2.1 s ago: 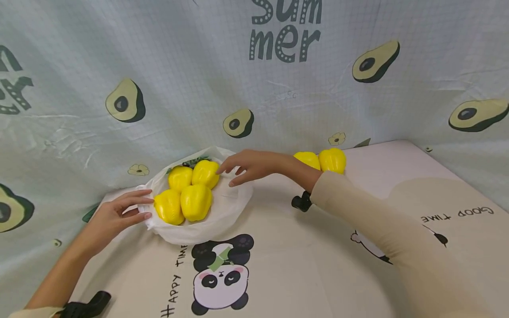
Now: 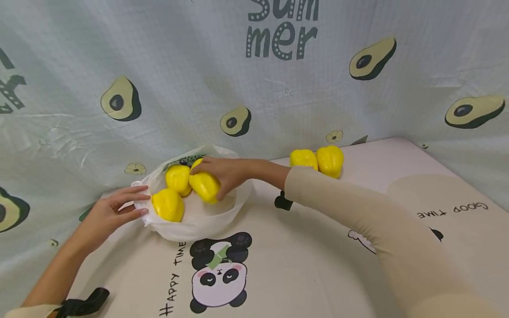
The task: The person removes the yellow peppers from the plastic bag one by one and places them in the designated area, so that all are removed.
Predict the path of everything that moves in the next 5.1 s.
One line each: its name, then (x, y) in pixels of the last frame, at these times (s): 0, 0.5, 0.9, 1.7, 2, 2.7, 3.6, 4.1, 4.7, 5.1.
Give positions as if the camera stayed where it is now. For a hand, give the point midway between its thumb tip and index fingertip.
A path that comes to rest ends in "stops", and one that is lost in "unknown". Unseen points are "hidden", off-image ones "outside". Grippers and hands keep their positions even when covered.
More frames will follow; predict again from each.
yellow bell pepper: (205, 186) (218, 175) (229, 170) (250, 172) (256, 171) (266, 170) (279, 169) (282, 169) (285, 168) (290, 167)
right hand: (200, 187) (211, 178) (222, 173) (244, 174) (251, 173) (260, 171) (272, 170) (275, 170) (279, 169) (284, 168)

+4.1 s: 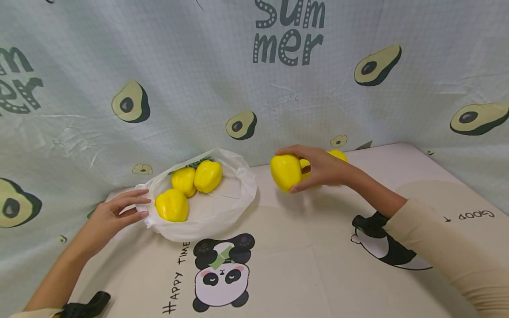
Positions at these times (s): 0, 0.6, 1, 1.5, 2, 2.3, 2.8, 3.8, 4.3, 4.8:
yellow bell pepper: (286, 172) (289, 171) (295, 170) (304, 167) (312, 163) (319, 160) (333, 155) (352, 147) (363, 143) (363, 154)
right hand: (280, 173) (283, 172) (289, 171) (298, 168) (306, 164) (313, 161) (327, 154) (346, 147) (357, 143) (358, 152)

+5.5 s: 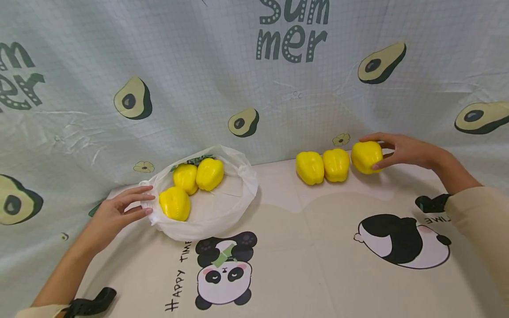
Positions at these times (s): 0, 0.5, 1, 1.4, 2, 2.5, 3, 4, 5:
right hand: (363, 155) (362, 159) (356, 161) (356, 161) (357, 161) (357, 159) (360, 147) (334, 136) (287, 159)

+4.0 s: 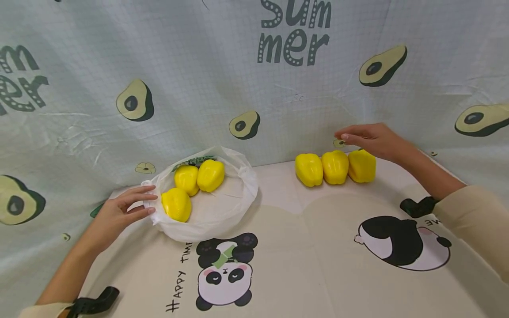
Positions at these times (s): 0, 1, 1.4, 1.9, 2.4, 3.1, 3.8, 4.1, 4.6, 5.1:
yellow bell pepper: (177, 205) (177, 205) (177, 205) (177, 205) (177, 205) (177, 205) (176, 206) (175, 205) (180, 198) (201, 190)
right hand: (335, 138) (288, 161) (268, 163) (242, 170) (218, 175) (184, 189) (168, 204) (168, 207) (177, 197) (199, 189)

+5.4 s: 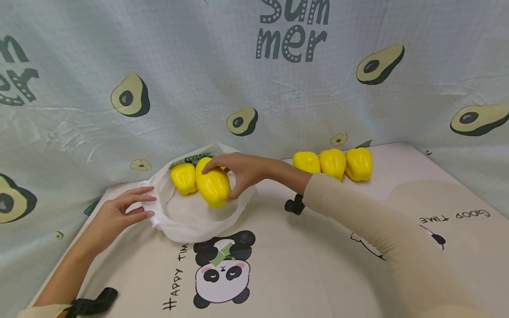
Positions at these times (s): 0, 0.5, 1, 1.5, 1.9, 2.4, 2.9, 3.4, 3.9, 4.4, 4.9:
yellow bell pepper: (214, 187) (234, 187) (244, 176) (258, 176) (272, 176) (285, 180) (294, 180) (304, 185) (312, 191) (315, 195) (318, 199)
right hand: (211, 186) (231, 187) (241, 181) (252, 179) (267, 177) (279, 180) (289, 182) (300, 185) (309, 189) (313, 192) (314, 195)

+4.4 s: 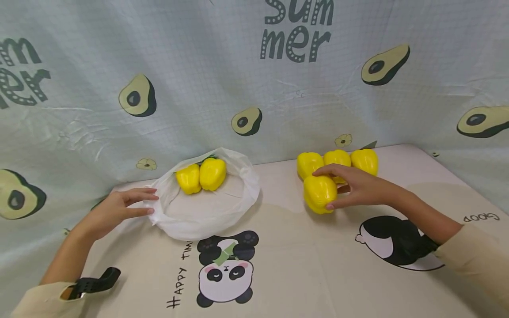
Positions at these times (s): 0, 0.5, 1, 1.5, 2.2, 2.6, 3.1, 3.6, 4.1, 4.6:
right hand: (317, 191) (318, 194) (317, 192) (315, 191) (315, 193) (316, 188) (299, 179) (277, 179) (255, 178) (230, 169)

